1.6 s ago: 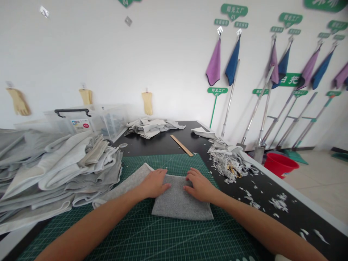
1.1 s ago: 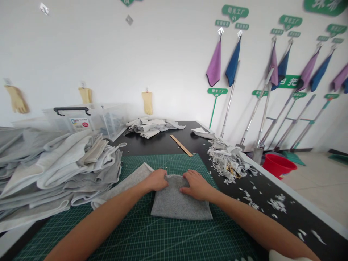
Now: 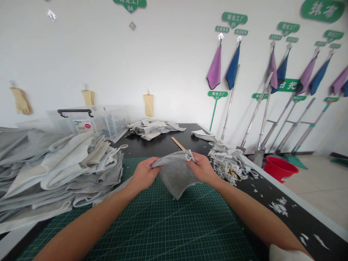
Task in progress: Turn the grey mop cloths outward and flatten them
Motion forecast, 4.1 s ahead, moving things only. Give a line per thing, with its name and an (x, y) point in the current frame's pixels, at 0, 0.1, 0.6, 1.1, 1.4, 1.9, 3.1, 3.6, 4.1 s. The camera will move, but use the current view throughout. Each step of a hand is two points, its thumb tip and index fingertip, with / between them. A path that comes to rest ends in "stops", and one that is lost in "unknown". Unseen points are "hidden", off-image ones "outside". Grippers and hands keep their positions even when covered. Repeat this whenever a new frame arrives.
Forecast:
grey mop cloth: (177, 171) (175, 169) (171, 178) (165, 181) (166, 182) (171, 172) (128, 184) (124, 183) (124, 183)
left hand: (161, 166)/(163, 165) (157, 160)/(159, 158) (156, 157)/(157, 156) (155, 157)/(157, 157) (161, 161)/(163, 158) (164, 167)/(166, 163) (132, 166)/(131, 164) (168, 205)/(175, 200) (170, 204)/(175, 185)
right hand: (186, 159)/(185, 164) (186, 159)/(182, 160) (183, 161)/(180, 163) (172, 183)/(169, 172) (178, 168)/(173, 167) (182, 160)/(178, 158) (154, 180)/(153, 184) (181, 157)/(180, 162) (167, 172)/(162, 168)

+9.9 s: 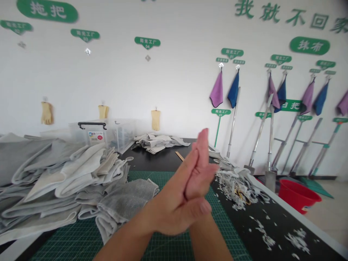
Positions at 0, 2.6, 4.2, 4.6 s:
wooden ruler: (180, 156) (186, 162) hidden (204, 148)
left hand: (209, 206)/(195, 151) (175, 186)/(175, 186) stops
right hand: (218, 164)/(207, 131) (195, 173)/(197, 170) unknown

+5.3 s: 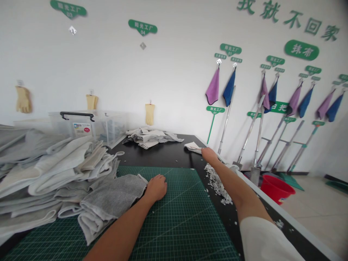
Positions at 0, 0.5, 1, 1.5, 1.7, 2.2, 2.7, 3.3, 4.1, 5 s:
grey mop cloth with white trim: (193, 147) (191, 149) (179, 157) (176, 161) (178, 160) (180, 159) (180, 159) (180, 159) (174, 159) (174, 174)
wooden ruler: (195, 149) (195, 152) (179, 163) (178, 164) (188, 150) (203, 150) (206, 159) stops
left hand: (166, 182)/(166, 181) (166, 182)/(166, 182) (166, 182)/(166, 181) (166, 182)/(165, 183) (166, 183)/(165, 182) (166, 182)/(166, 182) (166, 182)/(166, 182) (165, 182)/(165, 182) (164, 172)/(156, 164) (171, 163)/(172, 166)
right hand: (201, 155)/(202, 152) (198, 157)/(197, 153) (188, 156)/(191, 159) (195, 152)/(196, 156) (204, 143)/(203, 144) (210, 156)/(208, 156) (204, 170)/(205, 166) (198, 169)/(196, 167) (181, 145)/(180, 143) (185, 141)/(182, 146)

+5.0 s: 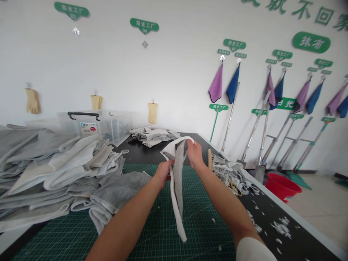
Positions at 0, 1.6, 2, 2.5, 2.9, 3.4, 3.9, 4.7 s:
grey mop cloth with white trim: (178, 170) (178, 162) (172, 166) (168, 156) (170, 159) (169, 167) stops
left hand: (176, 160)/(176, 163) (171, 156)/(172, 145) (160, 152)/(161, 144) (144, 148)/(146, 146) (144, 144)/(148, 135) (149, 145)/(149, 145) (155, 144)/(148, 137) (144, 133)/(148, 140)
right hand: (189, 139)/(186, 144) (199, 142)/(192, 140) (188, 157)/(184, 149) (194, 150)/(192, 148) (199, 146)/(196, 138) (192, 147)/(191, 148) (187, 160)/(184, 145) (198, 143)/(196, 151)

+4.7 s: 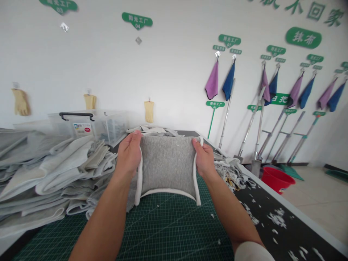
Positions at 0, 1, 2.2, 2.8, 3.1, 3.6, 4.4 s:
grey mop cloth with white trim: (167, 165) (175, 170) (180, 166) (183, 164) (185, 165) (187, 164) (177, 159)
left hand: (139, 132)/(143, 138) (153, 144)/(147, 147) (148, 152)/(146, 150) (150, 153)/(145, 150) (154, 153)/(143, 153) (160, 158)/(152, 155) (149, 138)/(144, 134)
right hand: (195, 140)/(193, 149) (204, 136)/(201, 141) (211, 134)/(208, 141) (215, 133)/(212, 139) (216, 134)/(214, 139) (216, 134)/(213, 138) (211, 134)/(209, 135)

